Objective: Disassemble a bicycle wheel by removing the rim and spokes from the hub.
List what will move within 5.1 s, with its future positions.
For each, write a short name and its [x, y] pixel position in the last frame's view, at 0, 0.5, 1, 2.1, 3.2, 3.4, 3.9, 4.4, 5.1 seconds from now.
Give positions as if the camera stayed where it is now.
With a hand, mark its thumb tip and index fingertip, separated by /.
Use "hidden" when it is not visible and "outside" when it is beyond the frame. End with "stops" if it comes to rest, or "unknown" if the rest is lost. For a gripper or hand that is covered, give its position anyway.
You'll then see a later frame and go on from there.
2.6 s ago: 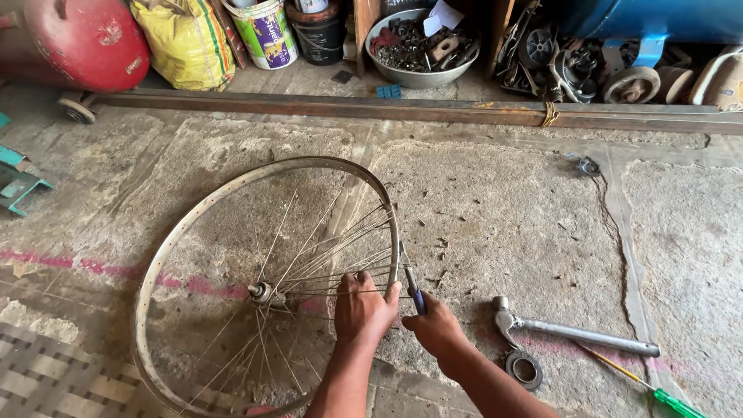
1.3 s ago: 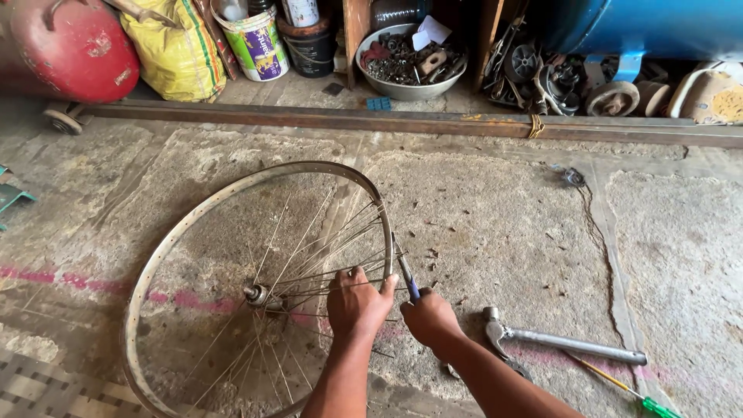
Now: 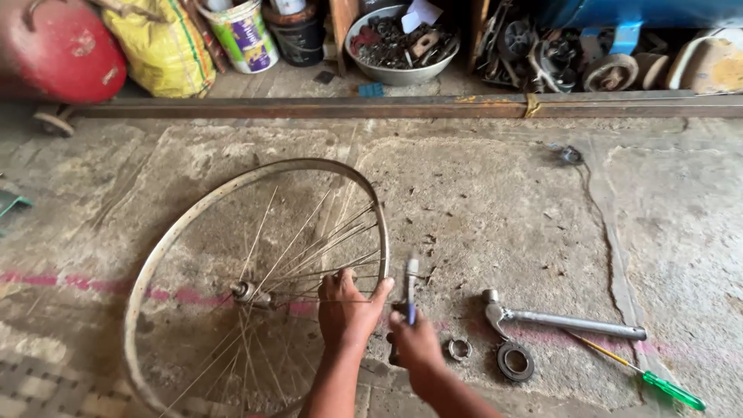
metal bicycle wheel rim: [258, 296] [268, 299] [276, 300] [178, 253] [214, 273] [252, 246] [226, 262] [255, 259] [278, 248]
wheel hub with spokes: [253, 296] [252, 292] [267, 289] [286, 277] [220, 323] [255, 308] [240, 322] [269, 313] [291, 311]
blue-handled pliers: [411, 293] [437, 274] [434, 273] outside [234, 115] [244, 106] [251, 115] [251, 110] [224, 6]
left hand: [391, 284]/[345, 272] [391, 291]/[340, 275] [377, 304]/[379, 296] outside outside outside outside [82, 191]/[21, 100] [6, 179]/outside
right hand: [393, 316]/[392, 323] [420, 300]/[418, 296] [419, 302]/[420, 294] [276, 77]/outside [305, 188]/[318, 157] [311, 174]/[307, 130] [343, 171]/[349, 150] [324, 192]/[328, 154] [338, 104]/[315, 56]

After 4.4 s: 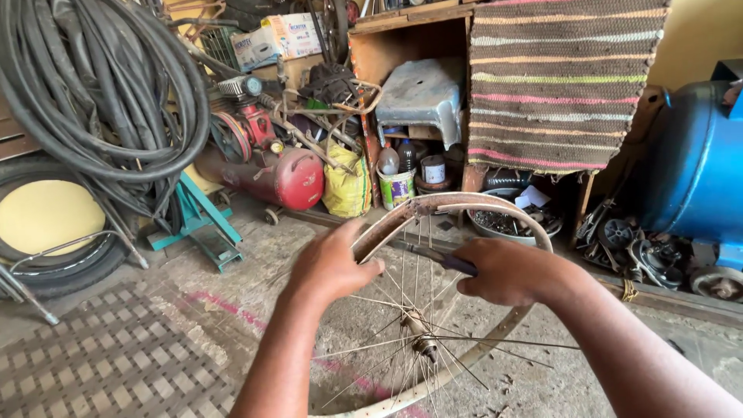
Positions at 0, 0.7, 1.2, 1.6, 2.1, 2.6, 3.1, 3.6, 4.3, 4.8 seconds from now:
metal bicycle wheel rim: [420, 310] [434, 306] [459, 310] [446, 309] [436, 312] [435, 309] [435, 308] [437, 311] [439, 307] [444, 306]
wheel hub with spokes: [419, 334] [432, 333] [441, 330] [430, 328] [419, 328] [419, 325] [418, 325] [423, 325] [433, 324] [435, 323]
blue-handled pliers: [439, 257] [452, 230] [421, 232] [393, 230] [387, 236] [397, 233] [397, 232] [410, 229] [454, 248] [453, 219]
left hand: [381, 268]/[369, 236] [374, 260]/[373, 239] [369, 262]/[366, 245] [362, 256]/[358, 239] [362, 256]/[360, 240] [364, 253]/[362, 233] [368, 252]/[364, 230] [372, 252]/[364, 228] [380, 250]/[369, 229] [383, 249]/[372, 228]
right hand: [458, 289]/[459, 277] [470, 263]/[464, 246] [444, 267]/[438, 250] [432, 269]/[420, 249] [422, 271]/[422, 255] [427, 266]/[421, 248] [422, 267]/[424, 244] [439, 259]/[449, 242] [504, 283]/[492, 267] [495, 258]/[483, 238]

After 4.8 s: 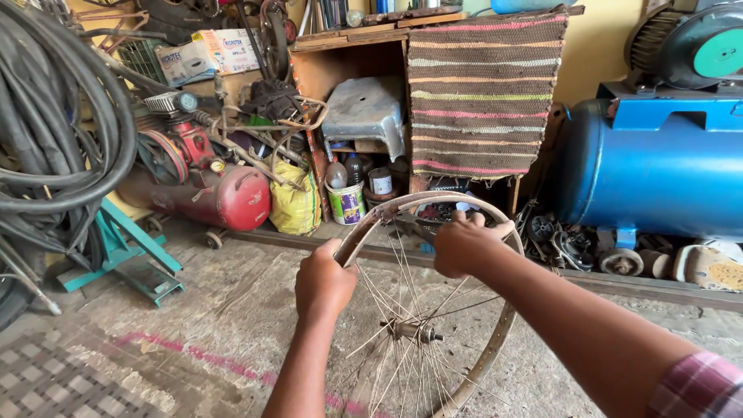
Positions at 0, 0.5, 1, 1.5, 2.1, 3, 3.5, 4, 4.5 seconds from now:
metal bicycle wheel rim: [418, 313] [418, 315] [421, 314] [422, 314] [412, 325] [427, 325] [423, 310] [389, 312] [372, 338]
wheel hub with spokes: [411, 331] [408, 331] [409, 330] [413, 332] [414, 352] [431, 356] [423, 347] [479, 327] [512, 254]
blue-handled pliers: [423, 230] [419, 223] [419, 219] [415, 222] [425, 229] [501, 360] outside stops
left hand: [354, 264]/[341, 244] [357, 266]/[345, 245] [357, 266]/[347, 246] [357, 267]/[344, 241] [348, 269]/[342, 252] [354, 277]/[340, 252] [356, 274]/[346, 254] [310, 271]/[297, 280] [286, 284]/[276, 298]
right hand: [459, 262]/[445, 245] [439, 263]/[435, 249] [442, 266]/[439, 249] [441, 250]/[439, 217] [462, 249]/[463, 223] unknown

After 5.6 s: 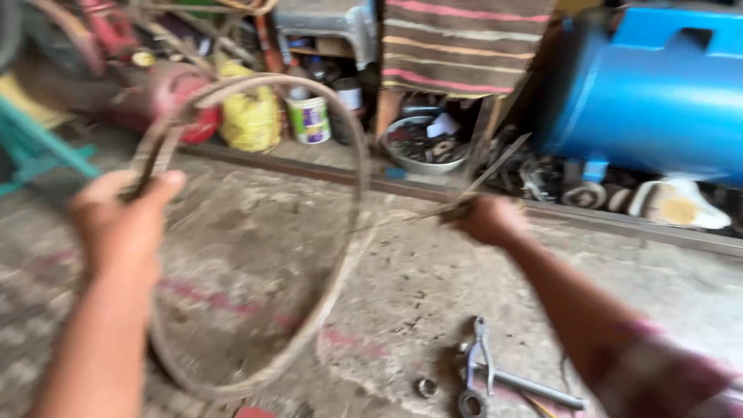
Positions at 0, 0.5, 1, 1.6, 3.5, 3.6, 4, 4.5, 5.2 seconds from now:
metal bicycle wheel rim: [250, 235] [212, 215] [170, 194] hidden [402, 94] [400, 114] [404, 206] [409, 223] [352, 326]
wheel hub with spokes: [462, 211] [440, 211] [442, 197] [476, 179] stops
right hand: [450, 226]/[471, 218] [436, 226]/[449, 209] [452, 231]/[434, 210] [434, 250]/[431, 239] unknown

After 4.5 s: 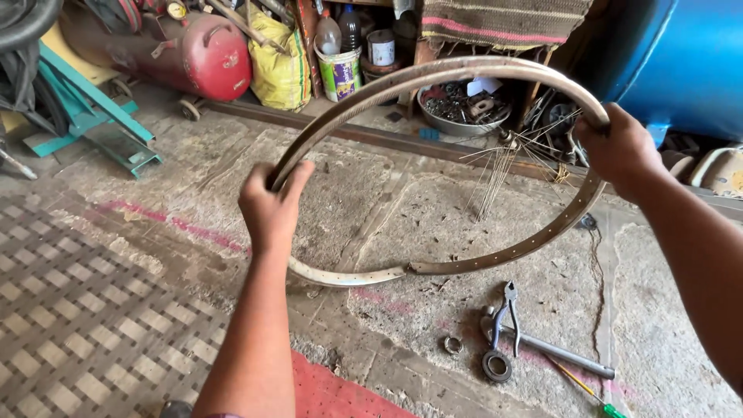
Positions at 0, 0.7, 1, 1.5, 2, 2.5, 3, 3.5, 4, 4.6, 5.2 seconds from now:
metal bicycle wheel rim: [439, 171] [376, 274] [355, 294] [359, 283] [327, 280] [303, 297] [313, 273] [313, 264] [304, 267] [313, 267] [315, 269]
blue-handled pliers: [506, 316] [506, 316] [506, 316] [506, 316] [538, 305] [538, 268] stops
metal-handled claw hammer: [540, 346] [540, 346] [540, 346] [540, 346] [615, 322] [553, 289] [479, 250] [437, 266] [427, 251] [434, 214] [435, 200]
left hand: [302, 165]/[290, 185] [250, 299]/[246, 297] [262, 338]/[266, 342] [430, 356]/[423, 344] [321, 371]/[327, 368] [412, 347]/[395, 317] [346, 355]/[357, 341] [384, 322]/[377, 318] [388, 323]/[379, 318] [388, 330]/[378, 329] [392, 334]/[383, 332]
right hand: [575, 126]/[584, 129] [474, 343]/[478, 320] [484, 342]/[479, 323] [543, 356]/[536, 336] [639, 323]/[628, 327] unknown

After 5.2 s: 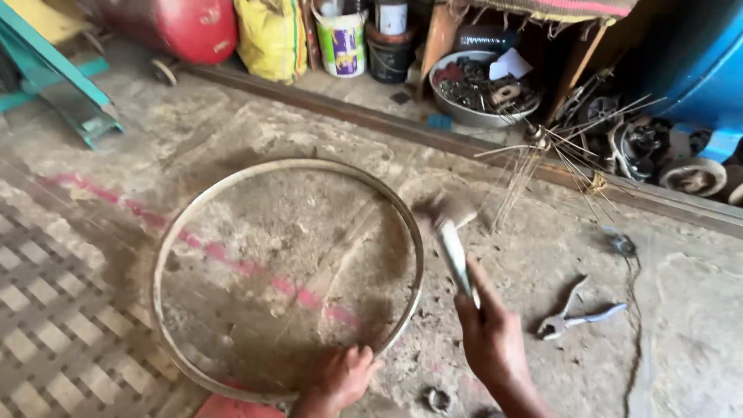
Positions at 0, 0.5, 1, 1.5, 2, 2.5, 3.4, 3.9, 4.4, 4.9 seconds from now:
metal bicycle wheel rim: [288, 279] [286, 273] [300, 270] [276, 260] [71, 122] [321, 166] [347, 198] [354, 199] [350, 231] [322, 229]
metal-handled claw hammer: [455, 255] [459, 334] [479, 326] [503, 417] stops
left hand: [375, 368]/[365, 363] [391, 362]/[376, 360] [399, 327]/[393, 324] [376, 283]/[348, 269] outside [142, 139]/[112, 122] [274, 133]/[255, 93] [278, 131]/[260, 78] [311, 183]/[283, 150] [263, 199]/[199, 156]
right hand: [461, 301]/[469, 267] [478, 360]/[486, 353] [496, 357]/[494, 348] [485, 295]/[497, 272] [467, 202]/[472, 165] [315, 79]/outside [442, 119]/[462, 92] [448, 112]/[458, 78] [447, 148]/[448, 119] [466, 211]/[500, 55]

